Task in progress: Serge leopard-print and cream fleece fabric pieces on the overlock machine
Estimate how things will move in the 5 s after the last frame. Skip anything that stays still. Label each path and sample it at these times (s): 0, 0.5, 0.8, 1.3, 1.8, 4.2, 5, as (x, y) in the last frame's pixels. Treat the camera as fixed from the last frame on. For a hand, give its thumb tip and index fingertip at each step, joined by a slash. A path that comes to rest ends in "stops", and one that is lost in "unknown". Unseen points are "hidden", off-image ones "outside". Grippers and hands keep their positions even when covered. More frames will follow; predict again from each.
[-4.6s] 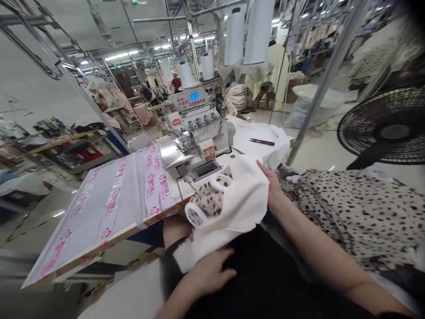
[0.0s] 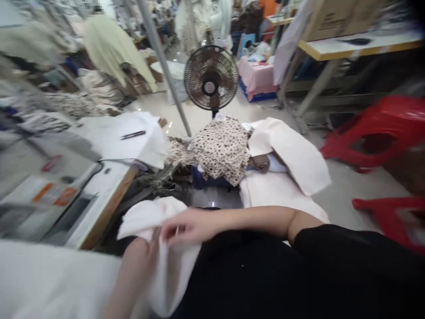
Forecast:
cream fleece piece: (166, 244) outside outside outside outside outside outside
right hand: (169, 250)/(166, 245) (143, 274)/(137, 264) (139, 252)/(142, 245) outside outside (53, 273)/(71, 268) outside

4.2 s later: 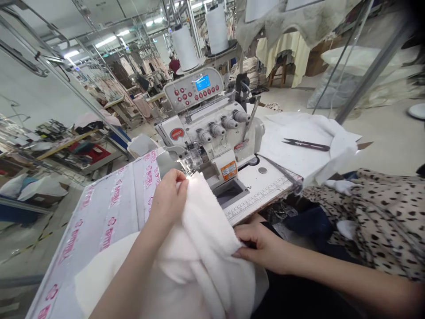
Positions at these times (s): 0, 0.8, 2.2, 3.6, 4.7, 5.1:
leopard-print and cream fabric piece: (106, 270) (106, 270) hidden hidden (181, 278) (189, 267)
cream fleece piece: (196, 253) (198, 256) (194, 246) (188, 238) (151, 217) (162, 209)
left hand: (185, 181)/(185, 181) (185, 186)/(186, 184) (178, 181)/(174, 185) (163, 152)/(162, 152) (99, 209)/(84, 196) (159, 251)/(139, 236)
right hand: (232, 254)/(239, 258) (200, 182)/(203, 180) (223, 247)/(233, 248) (213, 210)/(222, 209) outside/(200, 317) (228, 314)/(219, 280)

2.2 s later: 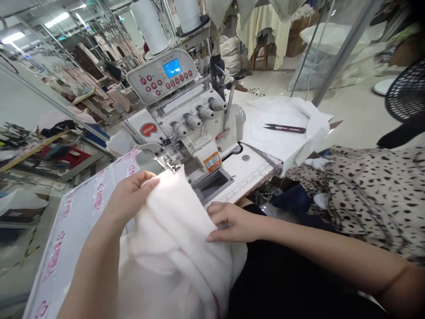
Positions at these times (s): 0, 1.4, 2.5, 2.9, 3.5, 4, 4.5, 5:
leopard-print and cream fabric piece: hidden hidden (152, 318) (170, 289) outside (157, 290) outside outside
cream fleece piece: (179, 244) (176, 235) (130, 223) (144, 212) (87, 253) (138, 210) (145, 247) (158, 295)
left hand: (158, 180)/(156, 185) (141, 151)/(141, 151) (68, 224)/(46, 213) (148, 252)/(125, 241) (20, 293)/(69, 260) (101, 254)/(76, 242) outside/(120, 308) outside
right hand: (208, 240)/(218, 239) (196, 206)/(206, 203) outside/(194, 304) (217, 298)/(209, 269) outside (214, 302)/(207, 280) outside outside

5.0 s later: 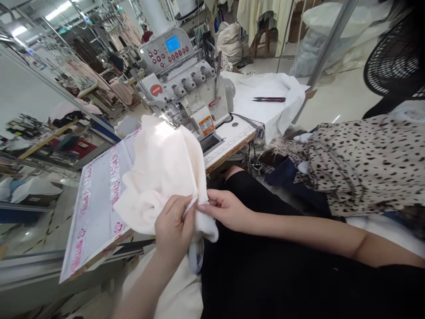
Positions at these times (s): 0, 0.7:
leopard-print and cream fabric piece: (197, 244) (202, 235)
left hand: (191, 207)/(195, 202) (200, 206)/(205, 197)
right hand: (199, 208)/(199, 210) (207, 203)/(211, 206)

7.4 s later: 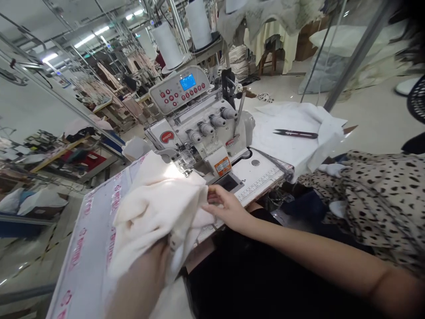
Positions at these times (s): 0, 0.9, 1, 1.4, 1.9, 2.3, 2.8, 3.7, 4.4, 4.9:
leopard-print and cream fabric piece: hidden hidden hidden hidden hidden (183, 243) (171, 242) hidden hidden hidden
cream fleece piece: (159, 208) (171, 194) (172, 190) (167, 186) (161, 190) (153, 197) (167, 200) (176, 221) (180, 224) (189, 220)
left hand: (174, 245)/(174, 237) (184, 209)/(179, 209) (186, 205)/(180, 206) (187, 196)/(190, 185) (195, 200)/(200, 189) (194, 183)/(193, 180) (130, 220)/(135, 215) (161, 236)/(163, 219) (178, 181)/(177, 183) (180, 186)/(183, 187)
right hand: (203, 206)/(204, 194) (203, 225)/(205, 220) (199, 227)/(198, 217) (199, 225)/(201, 224) (204, 222)/(207, 224) (197, 216)/(200, 213) (200, 226)/(199, 213) (211, 231)/(205, 215) (200, 227)/(218, 230) (221, 227)/(243, 228)

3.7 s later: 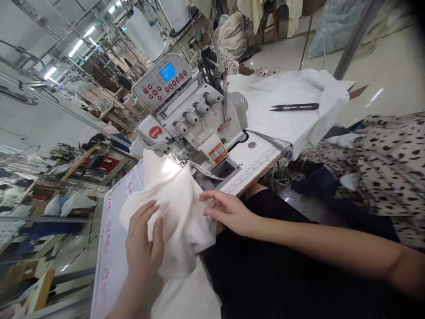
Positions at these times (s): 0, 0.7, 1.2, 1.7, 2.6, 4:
cream fleece piece: (173, 208) (178, 211) (185, 207) (178, 207) (173, 206) (183, 236)
left hand: (161, 222)/(160, 208) (173, 174)/(173, 175) (176, 178)/(178, 178) (165, 163)/(168, 163) (206, 262)/(199, 252) (252, 316)/outside
right hand: (205, 214)/(199, 201) (196, 212)/(214, 213) (213, 210)/(233, 209) (196, 188)/(212, 190) (208, 260)/(211, 256) outside

